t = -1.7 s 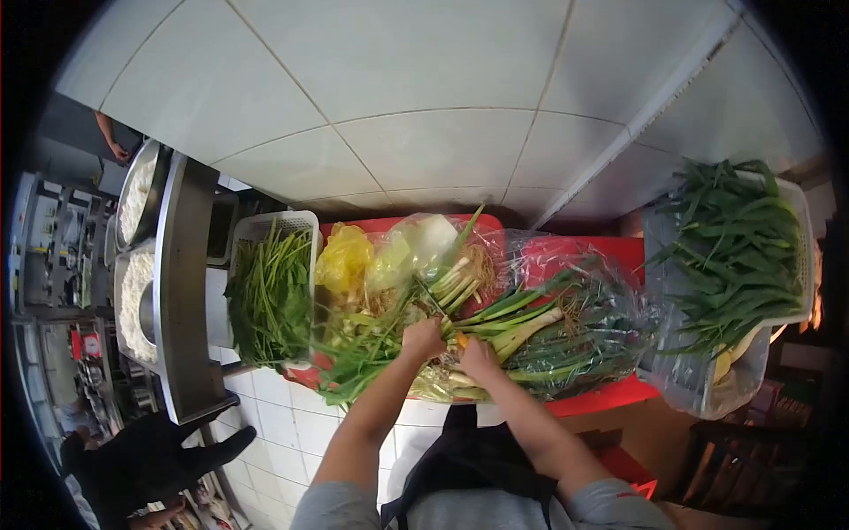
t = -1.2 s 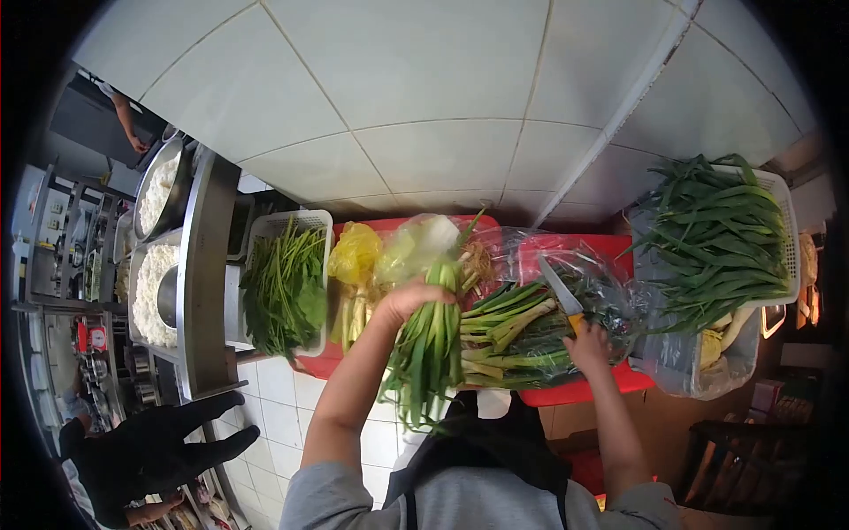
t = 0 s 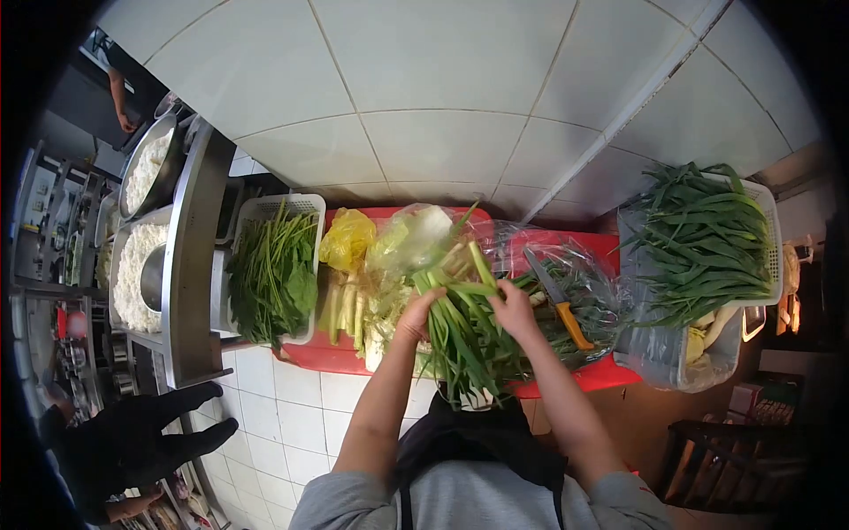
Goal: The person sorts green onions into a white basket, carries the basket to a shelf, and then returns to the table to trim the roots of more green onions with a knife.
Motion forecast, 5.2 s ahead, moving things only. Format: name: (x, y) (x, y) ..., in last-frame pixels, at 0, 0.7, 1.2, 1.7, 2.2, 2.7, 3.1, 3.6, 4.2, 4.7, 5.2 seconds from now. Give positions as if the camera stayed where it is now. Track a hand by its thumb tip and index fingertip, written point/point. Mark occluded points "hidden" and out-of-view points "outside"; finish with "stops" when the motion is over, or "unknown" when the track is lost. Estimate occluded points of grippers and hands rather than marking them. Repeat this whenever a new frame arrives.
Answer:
large bunch of green onions: (458, 337) (455, 317) stops
small handful of green onions: (499, 302) (534, 301) (510, 311) (533, 297) (526, 293) (648, 318) (524, 322) (576, 287) (641, 245) (718, 218) (727, 220)
left hand: (441, 290)/(442, 283) (515, 251)/(515, 248) (426, 264)/(421, 239) (481, 292)/(484, 291) (530, 271)/(528, 264) (458, 280)/(439, 276) (455, 269)/(460, 262) (445, 252)/(443, 238) (573, 310)/(583, 277) (461, 318)/(460, 320) (452, 362)/(448, 359)
right hand: (488, 296)/(494, 285) (520, 257)/(515, 273) (491, 299)/(497, 293) (518, 285)/(520, 278) (528, 254)/(519, 246) (641, 276)/(647, 273) (501, 303)/(503, 293) (571, 240)/(567, 242) (706, 178)/(698, 195) (773, 197)/(765, 199) (753, 223)/(767, 215)

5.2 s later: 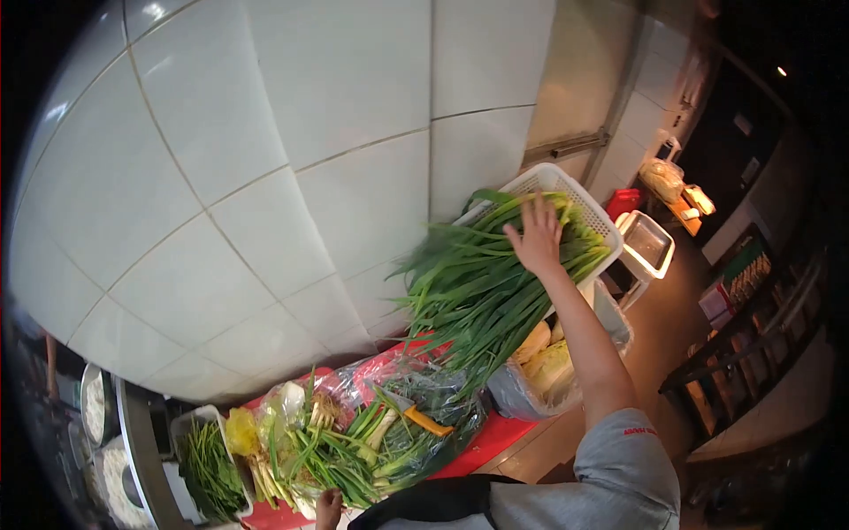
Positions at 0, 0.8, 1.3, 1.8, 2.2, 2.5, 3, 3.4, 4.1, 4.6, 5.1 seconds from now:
left hand: (339, 492)/(338, 490) (301, 479)/(300, 475) (371, 370)/(371, 358) (440, 266)/(441, 261) (419, 235)/(423, 242) (424, 296)/(424, 294) (427, 293)/(423, 291) (427, 284)/(424, 280) (393, 328)/(398, 327) (446, 322)/(437, 306) (464, 308)/(454, 305)
right hand: (510, 226)/(528, 201) (354, 418)/(343, 414) (456, 283)/(447, 277) (457, 261)/(459, 260) (466, 250)/(462, 244) (438, 280)/(432, 280) (438, 286)/(440, 285) (433, 284)/(438, 282) (466, 312)/(455, 310) (466, 307)/(465, 301) (471, 301)/(469, 297)

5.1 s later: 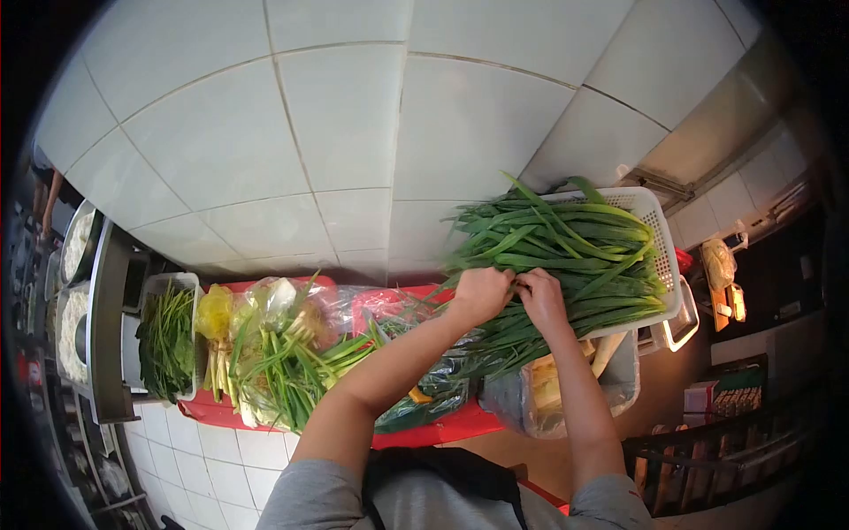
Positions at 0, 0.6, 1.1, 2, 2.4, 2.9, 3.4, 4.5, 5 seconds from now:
bundle of trimmed green onions: hidden hidden hidden (251, 331) (267, 320) (296, 338) (327, 359) (286, 309) (319, 328)
left hand: (512, 291)/(503, 283) (453, 292)/(450, 296) (311, 363)/(300, 365) (248, 356)/(274, 350) (227, 335)/(258, 358) (252, 363)/(266, 373) (307, 351)/(308, 350) (266, 340)/(284, 342) (268, 339)/(276, 342)
right hand: (522, 287)/(522, 283) (520, 278)/(519, 270) (338, 349)/(329, 344) (248, 266)/(248, 268) (334, 188)/(324, 198) (395, 213)/(373, 262) (455, 418)/(461, 401) (296, 245)/(300, 250) (274, 313)/(271, 305)

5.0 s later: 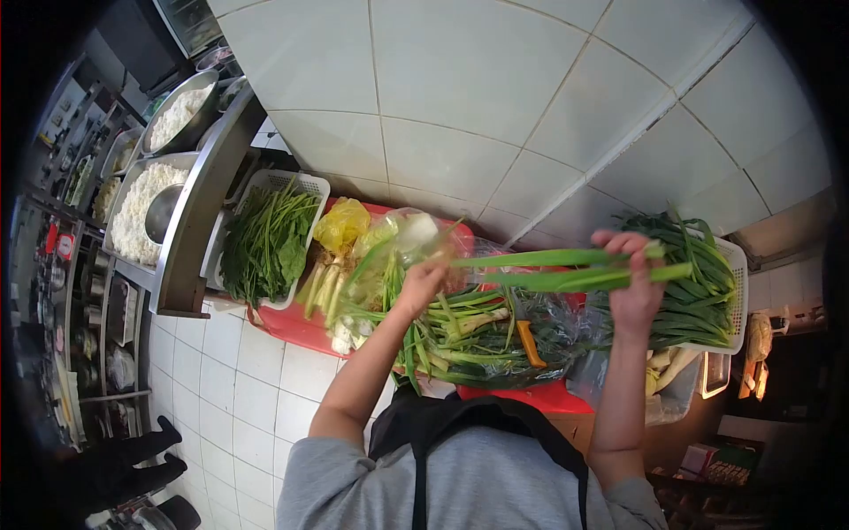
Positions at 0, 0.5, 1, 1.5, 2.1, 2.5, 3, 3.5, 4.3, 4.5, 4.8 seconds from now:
bundle of trimmed green onions: (573, 270) (582, 346) (534, 289) (615, 256) (648, 296) (641, 329) (621, 332) (528, 277) (614, 241) (635, 246) (528, 306)
left hand: (446, 267)/(451, 272) (421, 289)/(412, 294) (510, 270)/(513, 256) (512, 277)/(512, 286) (479, 271)/(485, 287) (453, 287)/(460, 299) (408, 273)/(399, 276) (503, 247)/(506, 230) (483, 263)/(495, 276) (492, 267)/(495, 276) (477, 260)/(480, 261)
right hand: (636, 248)/(623, 240) (619, 320)/(632, 308) (523, 263)/(532, 243) (697, 212)/(692, 211) (748, 273)/(744, 255) (734, 323)/(733, 308) (665, 306)/(668, 294) (508, 239)/(517, 224) (705, 207)/(700, 207) (726, 227)/(718, 223) (556, 349)/(589, 327)

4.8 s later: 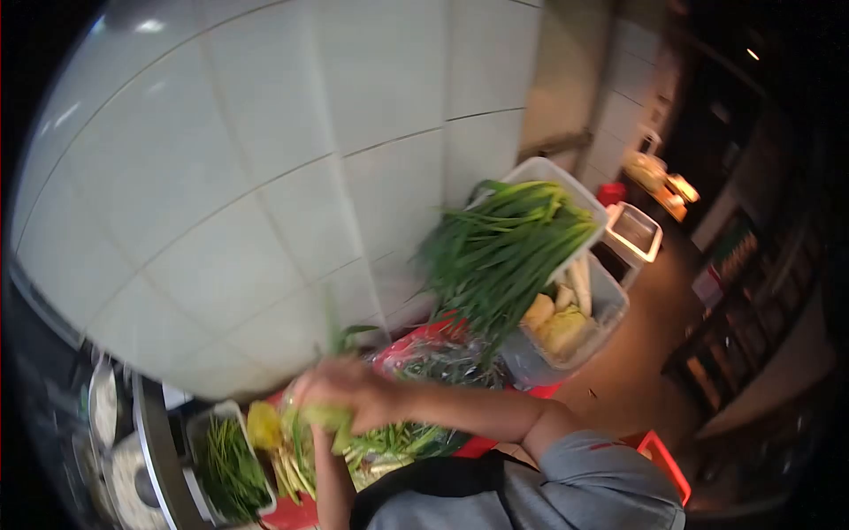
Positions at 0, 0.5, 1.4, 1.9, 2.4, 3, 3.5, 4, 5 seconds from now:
bundle of trimmed green onions: (329, 404) (382, 325) (483, 230) (472, 250) hidden hidden hidden hidden hidden
left hand: (325, 389)/(331, 387) (346, 431)/(344, 426) (372, 458)/(366, 460) (368, 465)/(360, 461) (343, 435)/(334, 435) (389, 432)/(389, 415) (319, 443)/(318, 434) (331, 446)/(329, 435) (352, 452)/(345, 444)
right hand: (322, 425)/(309, 404) (402, 291)/(405, 285) (494, 198)/(503, 174) (491, 204)/(489, 198) (441, 399)/(432, 380) (445, 398)/(438, 386) (453, 390)/(444, 381) (464, 404)/(458, 392) (454, 413)/(448, 402)

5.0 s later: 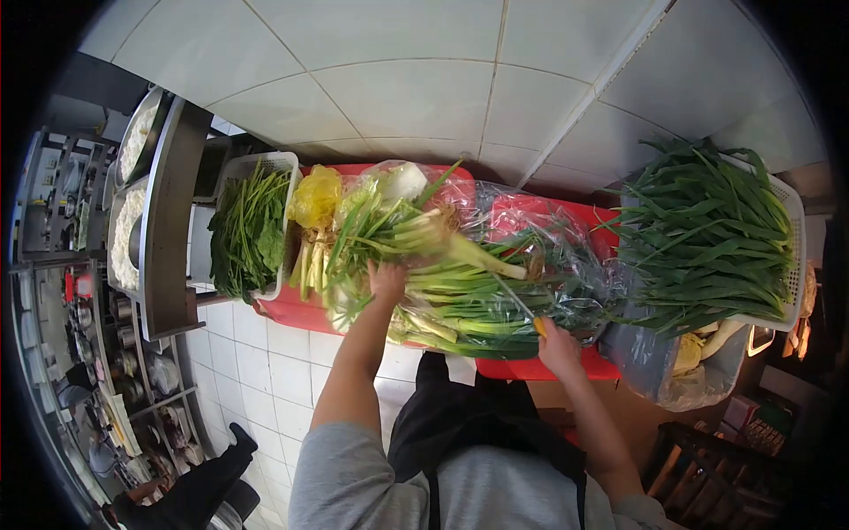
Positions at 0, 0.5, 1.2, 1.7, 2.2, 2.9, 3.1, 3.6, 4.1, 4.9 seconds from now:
knife with orange handle: (527, 310) (457, 280) (401, 264) (414, 237) (474, 229) (526, 291) (477, 297) (452, 303) (499, 277) (480, 457)
bunch of long green onions: (478, 307) (478, 307) (372, 303) (395, 315) (420, 354) (358, 321) (364, 320) (349, 335) (248, 448) (493, 151)
left hand: (400, 285)/(398, 270) (407, 303)/(374, 287) (375, 321)/(360, 298) (451, 335)/(435, 307) (464, 306)/(466, 289) (424, 289)/(415, 260) (428, 298)/(420, 277) (430, 303)/(427, 287) (372, 272)/(379, 249) (224, 6)/outside
right hand: (542, 339)/(545, 320) (484, 327)/(488, 298) (431, 299)/(433, 273) (436, 303)/(448, 259) (477, 291)/(482, 246) (520, 325)/(522, 313) (492, 345)/(501, 324) (468, 337)/(477, 326) (502, 314)/(517, 284) outside

